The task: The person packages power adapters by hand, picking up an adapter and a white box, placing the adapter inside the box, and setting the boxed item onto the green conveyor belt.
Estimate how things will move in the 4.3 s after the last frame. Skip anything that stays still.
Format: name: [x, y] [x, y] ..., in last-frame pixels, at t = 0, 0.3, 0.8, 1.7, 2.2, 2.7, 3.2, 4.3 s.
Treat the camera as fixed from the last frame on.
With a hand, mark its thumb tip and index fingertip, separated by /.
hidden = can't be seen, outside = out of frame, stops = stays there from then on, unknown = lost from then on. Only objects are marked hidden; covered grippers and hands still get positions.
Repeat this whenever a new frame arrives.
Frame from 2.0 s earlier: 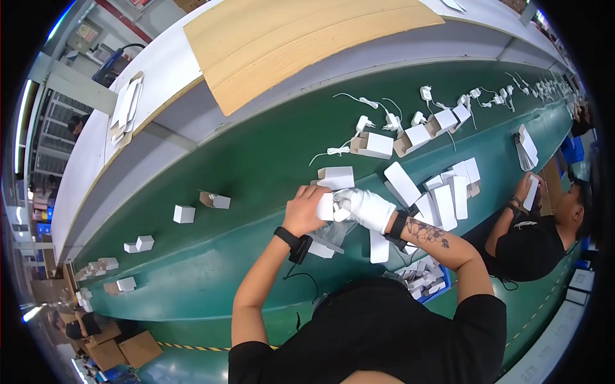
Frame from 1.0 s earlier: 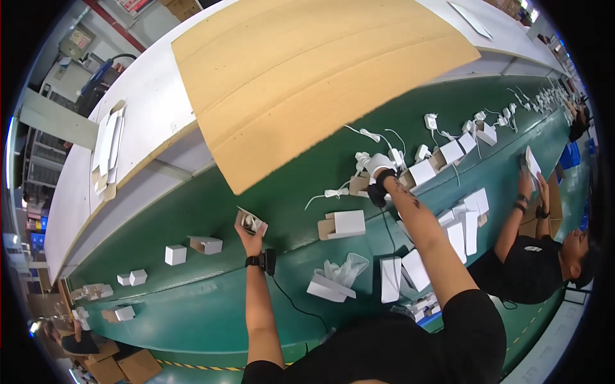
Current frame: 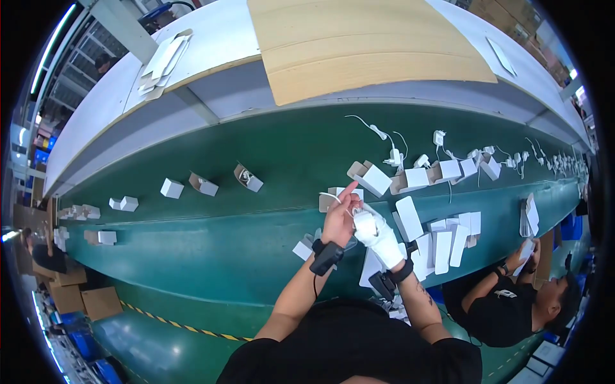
small white carton: [338, 200] [338, 200] [351, 172] [366, 195] [371, 213] [319, 170] [265, 151] [265, 151]
small white carton: [371, 179] [371, 179] [371, 179] [371, 179] [371, 179] [371, 179] [371, 179] [341, 174]
white power adapter with cable: [363, 221] [376, 216] [391, 217] [369, 209] [364, 214] [302, 185] hidden hidden
white power adapter with cable: [395, 157] [395, 157] [395, 157] [395, 157] [395, 157] [374, 155] [387, 135] [425, 199]
left hand: [349, 197]/[355, 184] [333, 210]/[332, 201] [358, 186]/[329, 176] [324, 216]/[337, 185] [348, 232]/[350, 203] [306, 202]/[295, 180] [281, 179]/[266, 168] [343, 195]/[318, 180]
right hand: [356, 228]/[357, 215] [365, 225]/[364, 212] [376, 229]/[383, 214] [365, 215]/[365, 200] [360, 219]/[354, 211] [364, 172]/[362, 172] [382, 147]/[384, 143] [390, 219]/[386, 207]

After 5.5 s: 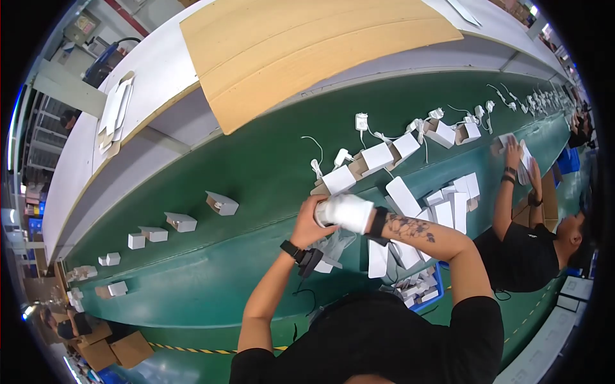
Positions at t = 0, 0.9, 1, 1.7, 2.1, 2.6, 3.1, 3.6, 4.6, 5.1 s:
small white carton: [324, 212] [195, 212] stops
small white carton: [336, 181] [336, 181] [336, 181] [336, 181] [336, 181] [308, 171] [333, 297] [278, 306] [253, 243] [249, 194]
white power adapter with cable: [332, 210] [235, 198] [235, 198] [235, 198] [235, 198] [235, 198] hidden hidden hidden hidden
white power adapter with cable: [342, 156] [359, 154] [361, 163] [350, 241] [371, 219] [391, 210] [337, 217] [330, 223] [306, 221] [279, 198]
left hand: [333, 226]/[323, 199] [317, 196]/[335, 196] [321, 190]/[340, 190] [315, 201]/[322, 208] [310, 202]/[314, 209] [296, 189]/[283, 176] [309, 228]/[314, 200] [316, 234]/[317, 205] [322, 228]/[304, 204] [309, 208]/[291, 192]
right hand: [330, 218]/[329, 215] [358, 159]/[346, 155] [360, 171]/[348, 164] [348, 251]/[344, 235] [364, 223]/[360, 210] [390, 218]/[380, 207] [341, 218]/[332, 206] [338, 218]/[333, 209] [327, 220]/[319, 214] [305, 206]/[301, 204]

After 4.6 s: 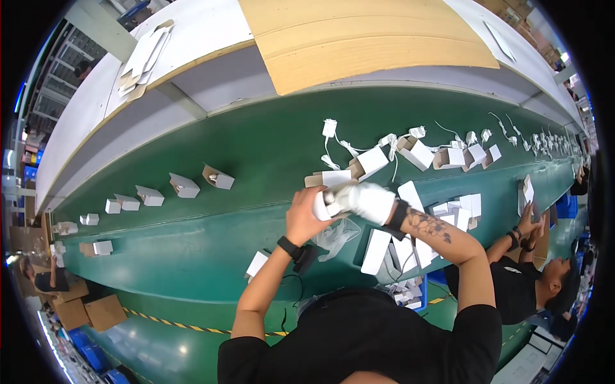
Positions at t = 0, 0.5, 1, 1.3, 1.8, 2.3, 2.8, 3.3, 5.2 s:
small white carton: [324, 205] [296, 172] [293, 177] [295, 180] [291, 194] [255, 188] [181, 188] stops
white power adapter with cable: [333, 204] [303, 180] [301, 186] [289, 187] [272, 189] [256, 190] [182, 186] stops
white power adapter with cable: [330, 128] [330, 128] [330, 128] [330, 128] [330, 128] [330, 128] [329, 138] [361, 169] [365, 216]
left hand: [332, 217]/[320, 190] [318, 196]/[304, 177] [318, 196]/[294, 178] [313, 207]/[299, 177] [304, 217]/[289, 197] [271, 199]/[257, 188] [254, 205]/[227, 200] [324, 181]/[344, 176] [288, 186]/[290, 188]
right hand: [341, 209]/[334, 202] [316, 193]/[311, 191] [315, 191]/[314, 189] [315, 194]/[313, 191] [301, 203]/[306, 201] [303, 173]/[308, 173] [319, 132]/[328, 129] [374, 158]/[360, 156] [357, 224]/[364, 212]

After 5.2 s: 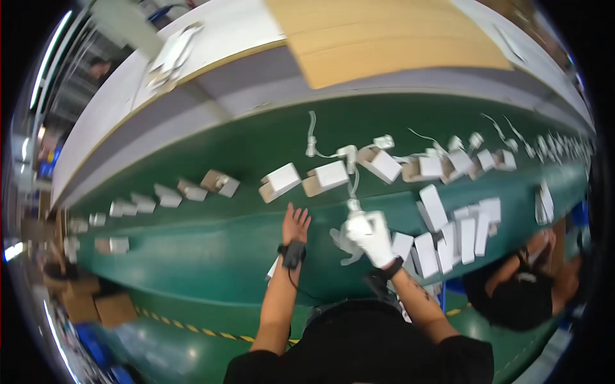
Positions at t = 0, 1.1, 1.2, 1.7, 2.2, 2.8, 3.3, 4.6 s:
small white carton: [281, 181] [297, 254] [297, 261] [269, 227] [205, 203] [186, 204] stops
small white carton: [327, 178] [327, 178] [327, 178] [327, 178] [327, 178] [280, 208] [280, 191] [290, 221]
white power adapter with cable: [358, 224] [318, 259] [311, 256] [277, 225] [208, 204] [194, 205] stops
white power adapter with cable: [348, 154] [348, 154] [348, 154] [348, 154] [299, 165] [316, 152] [302, 167] [294, 218]
left hand: [287, 203]/[291, 205] [295, 242]/[299, 217] [305, 249]/[306, 223] [294, 234]/[282, 213] [232, 216]/[207, 214] [306, 226]/[299, 203] [306, 210]/[314, 203] [300, 226]/[300, 200]
right hand: [353, 233]/[360, 221] [325, 249]/[319, 227] [325, 248]/[318, 232] [303, 217]/[301, 211] [294, 162]/[304, 168] [310, 154]/[323, 151] [325, 178]/[318, 175] [315, 225]/[306, 212]

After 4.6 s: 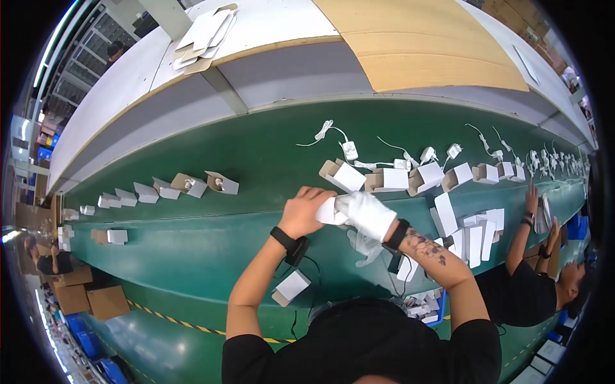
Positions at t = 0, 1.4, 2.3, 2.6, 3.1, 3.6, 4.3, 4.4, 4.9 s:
small white carton: [330, 211] [211, 181] stops
small white carton: [344, 176] [344, 176] [344, 176] [312, 172] [344, 216] [346, 247] [254, 183] [247, 183] [247, 183]
white power adapter with cable: [342, 209] [253, 177] [253, 177] [253, 177] hidden hidden hidden hidden hidden
white power adapter with cable: [349, 151] [377, 195] [366, 220] [377, 218] [356, 211] [352, 234] [254, 187] [248, 185] [248, 185]
white power adapter with cable: [401, 164] [401, 164] [401, 164] [401, 164] [401, 164] [401, 164] [349, 165] [348, 160] [374, 230]
left hand: [326, 217]/[333, 191] [353, 194]/[367, 193] [334, 201]/[342, 196] [321, 184]/[293, 179] [319, 225]/[328, 190] [346, 251]/[350, 218] [264, 190]/[243, 180] [262, 187]/[236, 178] [335, 200]/[355, 193]
right hand: [343, 218]/[337, 204] [376, 215]/[367, 191] [360, 233]/[361, 212] [377, 226]/[373, 207] [357, 210]/[349, 199] [356, 243]/[352, 240] [348, 176]/[350, 167] [352, 174]/[355, 166] [369, 230]/[370, 214]

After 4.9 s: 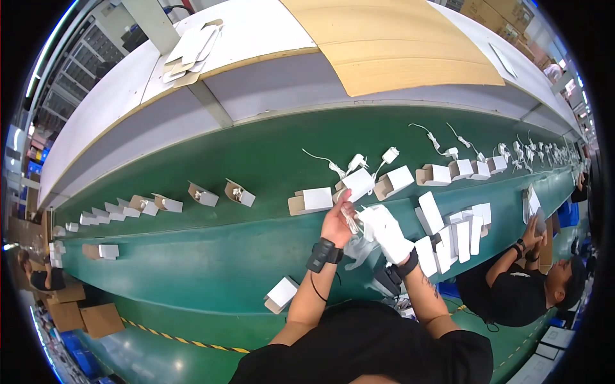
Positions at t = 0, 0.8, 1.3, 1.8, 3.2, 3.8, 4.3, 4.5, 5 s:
small white carton: [311, 201] [295, 160] [316, 181] [332, 216] [246, 183] stops
small white carton: [355, 185] [355, 185] [355, 185] [355, 185] [355, 185] [355, 185] [360, 209] [348, 212] [348, 200]
white power adapter with cable: [366, 220] [390, 207] [372, 192] [343, 212] [239, 186] [239, 186] hidden hidden hidden
white power adapter with cable: [357, 161] [357, 161] [357, 161] [357, 161] [369, 199] [394, 219] [380, 228] [365, 220] [410, 228]
left hand: [328, 201]/[347, 194] [313, 159]/[289, 172] [301, 195]/[301, 171] [329, 232]/[326, 205] [341, 190]/[360, 188] [369, 211]/[375, 196] [344, 217]/[356, 197] [339, 223]/[348, 201] [328, 214]/[335, 190]
right hand: [362, 228]/[361, 213] [374, 228]/[376, 208] [366, 213]/[360, 192] [342, 224]/[336, 219] [382, 194]/[369, 189] [384, 230]/[382, 220] [376, 236]/[378, 223] [363, 224]/[365, 211] [408, 238]/[400, 232]

